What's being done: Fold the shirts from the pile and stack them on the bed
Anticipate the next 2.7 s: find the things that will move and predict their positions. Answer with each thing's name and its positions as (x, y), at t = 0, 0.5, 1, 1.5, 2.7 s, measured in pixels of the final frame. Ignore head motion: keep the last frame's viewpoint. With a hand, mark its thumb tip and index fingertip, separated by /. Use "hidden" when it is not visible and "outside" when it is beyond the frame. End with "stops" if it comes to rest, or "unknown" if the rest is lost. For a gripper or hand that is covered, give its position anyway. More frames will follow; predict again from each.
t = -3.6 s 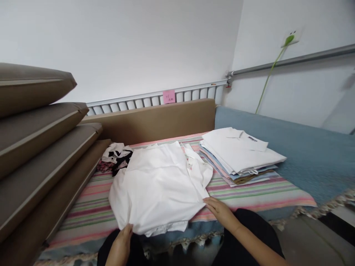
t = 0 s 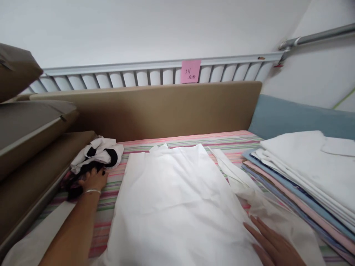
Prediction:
white long-sleeved shirt: (175, 214) (175, 214) (175, 214) (175, 214) (184, 254)
pink patterned garment with black trim: (83, 181) (91, 186) stops
left hand: (105, 171)/(102, 169) (134, 176)/(132, 168) outside/(203, 242) outside unknown
right hand: (255, 251)/(244, 225) (252, 247)/(244, 224) (261, 248)/(247, 226) outside unknown

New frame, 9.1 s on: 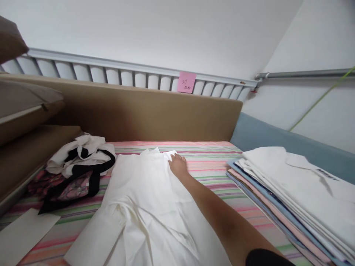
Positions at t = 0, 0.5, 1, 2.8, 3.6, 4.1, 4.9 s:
white long-sleeved shirt: (153, 218) (147, 221) (143, 258) outside (170, 221) (168, 236) outside
right hand: (168, 162)/(170, 157) (165, 161)/(166, 156) (194, 228)/(186, 207) outside outside/(200, 262) outside/(206, 229) outside

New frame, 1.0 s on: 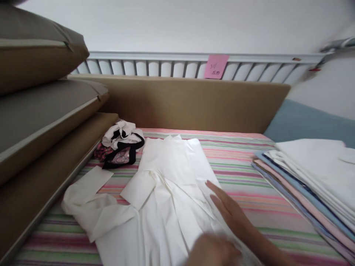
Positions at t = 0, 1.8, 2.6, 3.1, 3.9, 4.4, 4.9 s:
white long-sleeved shirt: (169, 207) (187, 228) (190, 191) (188, 199) (182, 232) stops
left hand: (244, 263)/(249, 261) (163, 121)/(157, 111) (192, 127)/(188, 128) (199, 141)/(195, 135) outside outside/(218, 244) (98, 255)/(95, 256)
right hand: (211, 196)/(205, 182) outside/(209, 230) (224, 233)/(214, 221) (230, 229)/(222, 202) outside/(245, 232) outside/(228, 239) (233, 254)/(222, 230)

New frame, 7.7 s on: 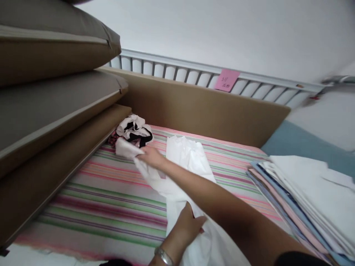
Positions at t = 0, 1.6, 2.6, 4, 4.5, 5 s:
white long-sleeved shirt: (189, 188) (191, 197) hidden (182, 177) (181, 177) (184, 179)
left hand: (208, 216)/(201, 208) (179, 192)/(178, 182) (179, 191)/(178, 181) unknown
right hand: (138, 157)/(138, 156) (218, 160)/(221, 170) unknown

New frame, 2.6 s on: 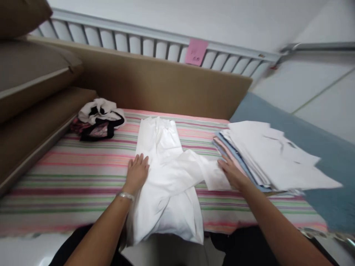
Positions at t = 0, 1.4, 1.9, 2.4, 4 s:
white long-sleeved shirt: hidden (156, 155) (154, 155) (155, 156) (163, 173)

